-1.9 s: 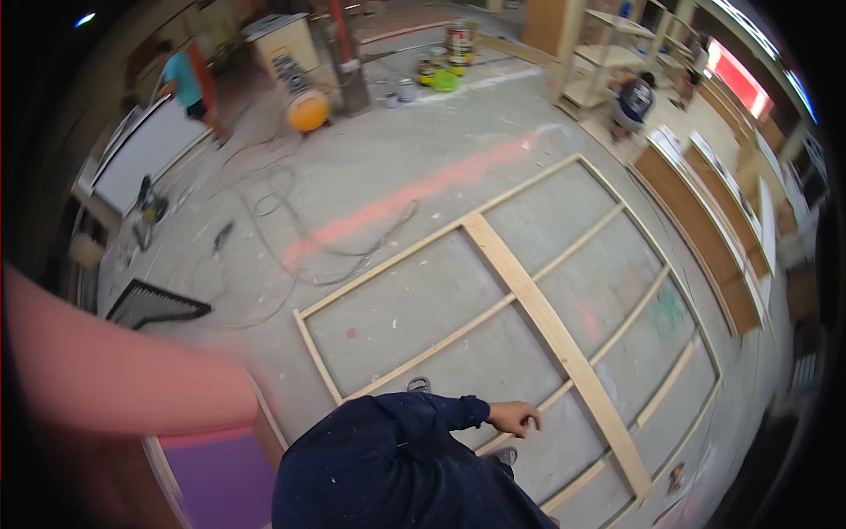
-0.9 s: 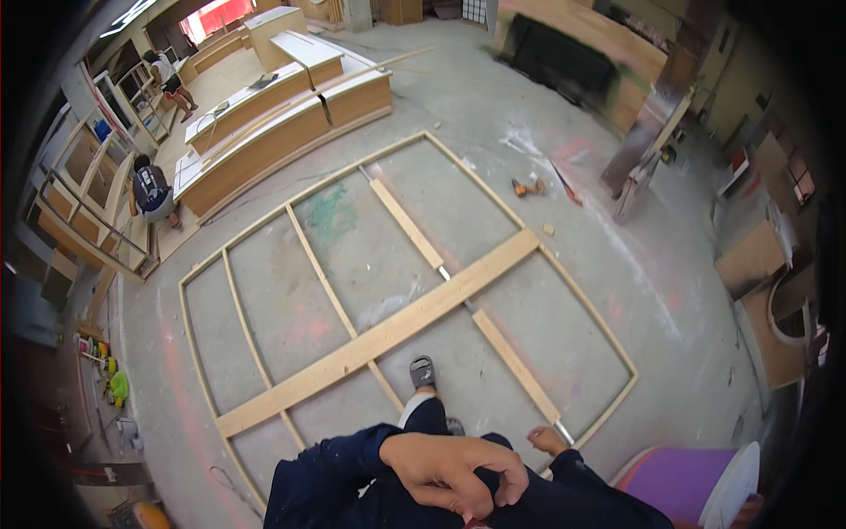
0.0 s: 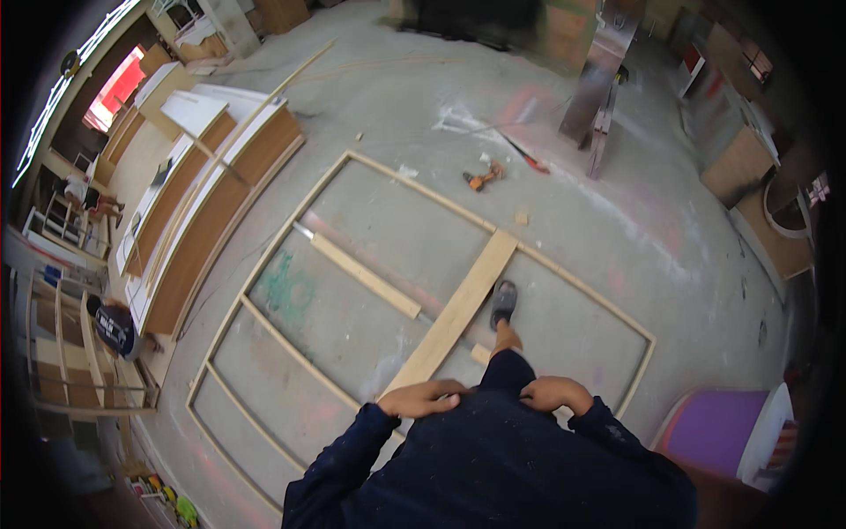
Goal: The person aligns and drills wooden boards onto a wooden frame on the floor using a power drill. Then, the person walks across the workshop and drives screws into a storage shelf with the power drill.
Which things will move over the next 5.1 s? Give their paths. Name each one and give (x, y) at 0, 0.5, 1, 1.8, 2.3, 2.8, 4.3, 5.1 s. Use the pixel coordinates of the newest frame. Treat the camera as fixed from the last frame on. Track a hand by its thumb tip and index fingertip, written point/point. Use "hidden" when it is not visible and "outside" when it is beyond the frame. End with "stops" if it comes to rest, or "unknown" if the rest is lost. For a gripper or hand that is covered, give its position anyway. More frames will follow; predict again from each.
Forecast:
left hand: (459, 401)/(470, 393) (446, 193)/(435, 173) (378, 114)/(354, 102) (351, 41)/(334, 36) outside outside (449, 28)/(452, 30) outside
right hand: (520, 402)/(526, 402) (530, 215)/(523, 204) outside outside outside (509, 93)/(518, 98) (430, 12)/(430, 15) (378, 19)/(375, 22)

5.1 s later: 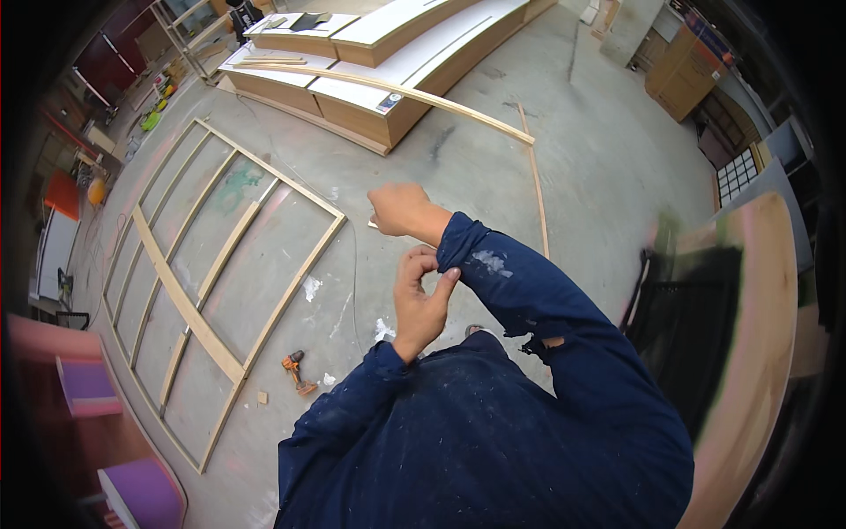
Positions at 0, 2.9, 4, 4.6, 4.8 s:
left hand: (457, 272)/(446, 267) (568, 378)/(581, 355) (445, 317)/(450, 334) (498, 221)/(486, 240) (473, 189)/(474, 201)
right hand: (386, 216)/(386, 212) (796, 280)/(792, 265) (585, 337)/(583, 339) (581, 235)/(576, 238) (556, 188)/(554, 193)

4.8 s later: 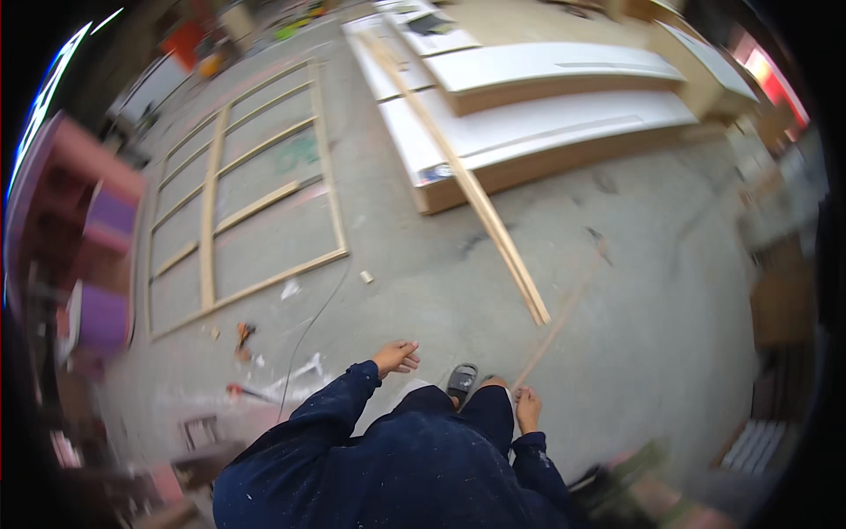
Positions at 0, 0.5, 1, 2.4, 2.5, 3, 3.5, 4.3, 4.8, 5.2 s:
long thin wooden strip: (443, 148) (443, 148) (438, 134) (238, 176) (223, 183) (190, 209) (177, 224) (155, 235) (163, 243) (193, 254)
left hand: (416, 343)/(418, 350) (372, 430)/(373, 438) (394, 451)/(395, 456) (267, 456)/(274, 457) (269, 455)/(277, 456) (206, 427)/(211, 428) (178, 401)/(183, 401) (148, 340)/(151, 340) (161, 316)/(164, 317) (187, 300)/(190, 300)
right hand: (523, 390)/(519, 390) (521, 317)/(534, 305) (533, 312)/(538, 305) (279, 276)/(289, 285) (259, 276)/(268, 286) (206, 278)/(214, 284) (198, 308)/(203, 300) (183, 328)/(190, 327) (177, 312)/(180, 306) (199, 308)/(202, 303)

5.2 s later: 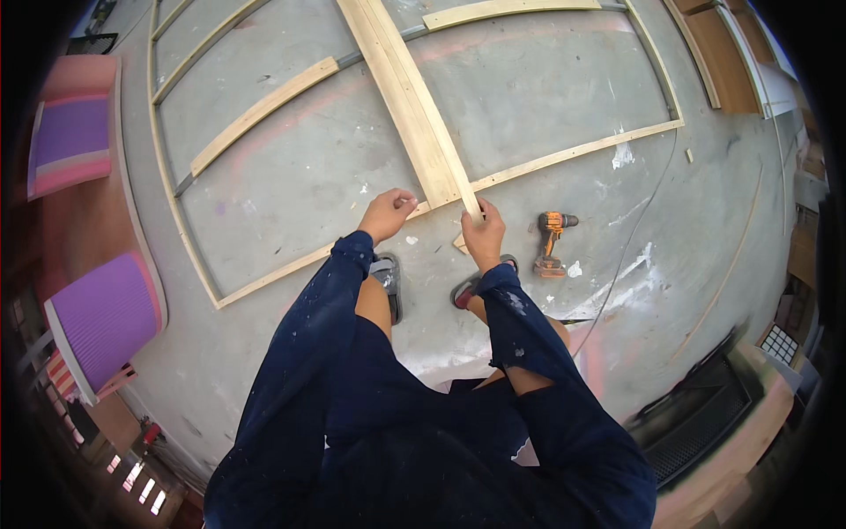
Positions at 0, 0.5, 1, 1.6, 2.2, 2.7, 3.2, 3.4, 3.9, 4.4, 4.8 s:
long thin wooden strip: (412, 77) (412, 85) (395, 61) (391, 49) (417, 84) (426, 93) (425, 94) (424, 96) (421, 101) (417, 99) (415, 93)
left hand: (415, 202)/(409, 200) (434, 167)/(442, 140) (437, 162)/(446, 142) (433, 152)/(442, 130) (433, 141)/(442, 121) (441, 143)/(448, 115) (438, 153)/(434, 105) (437, 154)/(438, 109) (432, 152)/(435, 112) (430, 153)/(432, 112) (429, 141)/(413, 138)
right hand: (469, 215)/(479, 200) (466, 212)/(467, 213) (468, 214)/(464, 221) (465, 202)/(459, 208) (466, 198)/(461, 201) (472, 196)/(467, 196) (470, 196)/(466, 196) (467, 196)/(463, 197) (463, 198)/(457, 200) (461, 197)/(456, 199) (484, 175)/(484, 185)

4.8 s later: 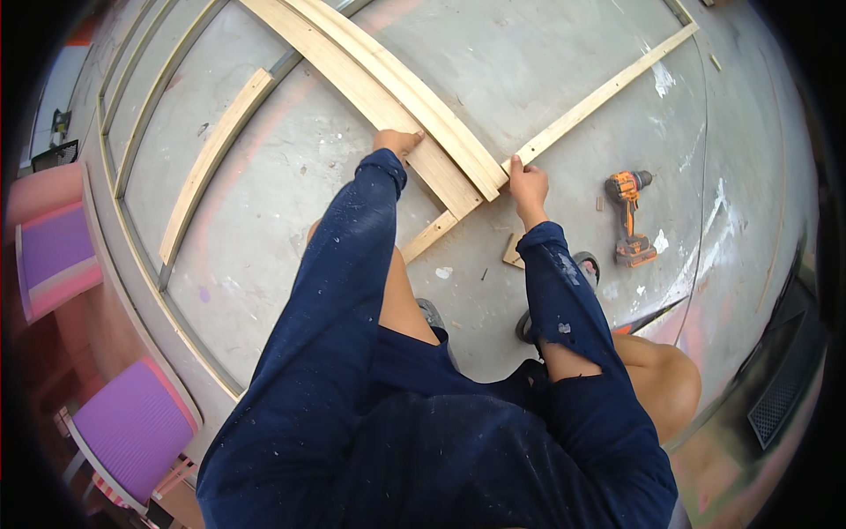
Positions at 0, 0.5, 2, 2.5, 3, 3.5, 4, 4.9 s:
long thin wooden strip: (386, 77) (386, 77) (410, 93) stops
left hand: (425, 133)/(404, 137) (424, 137)/(415, 142) (432, 131)/(443, 116) (429, 129)/(442, 113) (429, 127)/(442, 113) (427, 128)/(438, 111) (427, 128)/(439, 111) (488, 185)/(481, 188)
right hand: (514, 155)/(517, 170) (511, 158)/(518, 169) (502, 197)/(497, 199) (500, 195)/(495, 198) (502, 196)/(495, 199) (504, 194)/(494, 197) (497, 195)/(493, 199) (495, 200)/(497, 198)

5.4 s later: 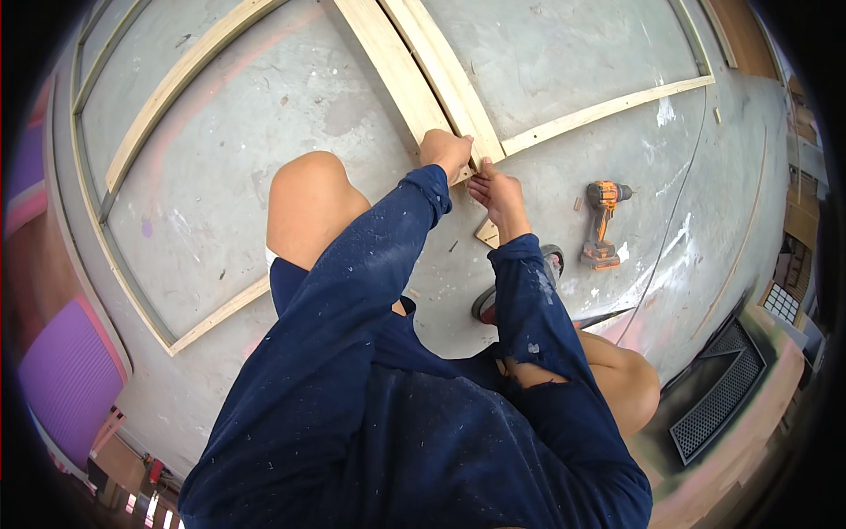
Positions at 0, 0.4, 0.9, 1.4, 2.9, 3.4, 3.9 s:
long thin wooden strip: (420, 46) (422, 47) (428, 59) (427, 55) outside outside outside
left hand: (470, 139)/(456, 149) (465, 140)/(460, 149) (472, 156)/(463, 158) (479, 161)/(464, 164) stops
right hand: (484, 161)/(477, 172) (483, 159)/(478, 169) (488, 172)/(485, 182) (493, 183)/(488, 179) stops

